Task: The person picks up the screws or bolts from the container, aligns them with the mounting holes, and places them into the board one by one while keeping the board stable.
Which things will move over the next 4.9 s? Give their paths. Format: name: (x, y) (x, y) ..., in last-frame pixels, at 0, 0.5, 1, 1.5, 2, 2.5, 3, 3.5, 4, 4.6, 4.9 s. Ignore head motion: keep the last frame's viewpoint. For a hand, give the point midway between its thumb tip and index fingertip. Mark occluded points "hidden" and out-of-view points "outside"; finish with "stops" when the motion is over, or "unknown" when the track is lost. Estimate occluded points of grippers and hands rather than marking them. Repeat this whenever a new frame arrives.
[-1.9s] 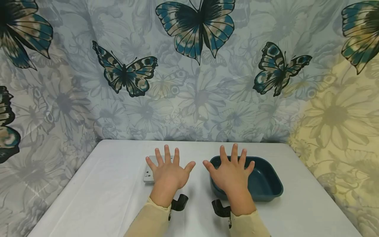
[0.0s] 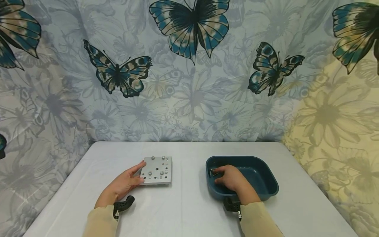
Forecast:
small silver screw: hidden hidden hidden hidden hidden hidden hidden hidden (215, 171) (193, 158) (173, 164)
right hand: (219, 178) (219, 181) (220, 181) (219, 180) (217, 182) (218, 181) (218, 181) (219, 180) (222, 175) (197, 154) (178, 161)

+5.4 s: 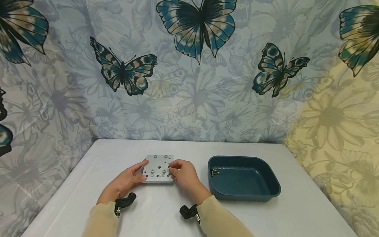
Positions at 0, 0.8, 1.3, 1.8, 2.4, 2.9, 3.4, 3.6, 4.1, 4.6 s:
small silver screw: hidden hidden hidden hidden hidden hidden hidden hidden (217, 173) (221, 165)
right hand: (174, 169) (174, 173) (176, 165) (224, 146) (224, 172) (221, 179) (222, 179) (222, 179) (223, 181) (225, 166)

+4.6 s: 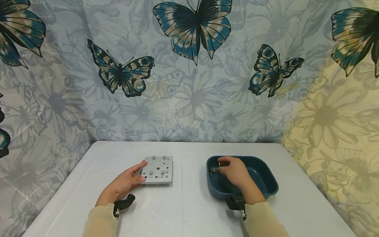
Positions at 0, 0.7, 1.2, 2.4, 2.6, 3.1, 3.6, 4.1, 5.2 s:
small silver screw: (219, 165) (212, 156) (187, 153) (168, 165) stops
right hand: (223, 166) (217, 151) (193, 150) (174, 163) (173, 164) (172, 164) (173, 164) (202, 140) (216, 175)

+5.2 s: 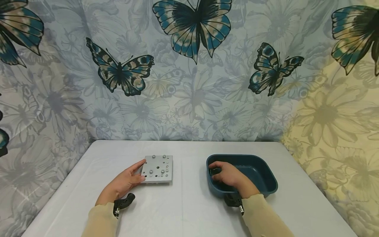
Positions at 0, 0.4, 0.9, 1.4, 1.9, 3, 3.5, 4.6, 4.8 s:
small black screw: hidden hidden hidden (212, 171) (217, 164) (187, 145) (171, 154) (168, 157) (168, 157)
right hand: (216, 174) (216, 176) (216, 178) (216, 177) (219, 165) (193, 142) (176, 152) (173, 154) (173, 154)

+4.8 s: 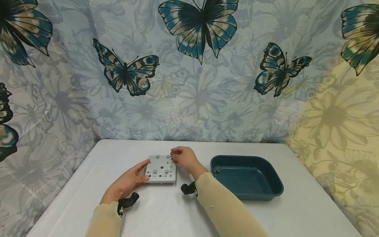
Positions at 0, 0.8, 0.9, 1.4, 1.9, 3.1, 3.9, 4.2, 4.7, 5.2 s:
silver bolt: hidden hidden hidden (224, 176) (224, 176) (224, 180) (226, 173) (229, 166) (235, 154) (208, 145)
right hand: (177, 154) (182, 150) (188, 146) (227, 147) (232, 171) (230, 181) (232, 174) (236, 163) (240, 151) (214, 144)

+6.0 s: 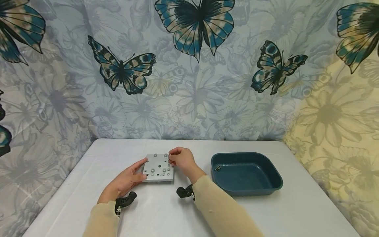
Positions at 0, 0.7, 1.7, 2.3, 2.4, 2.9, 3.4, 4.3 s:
right hand: (174, 156) (170, 158) (171, 159) (179, 148) (186, 143) (228, 139) (230, 157) (225, 175)

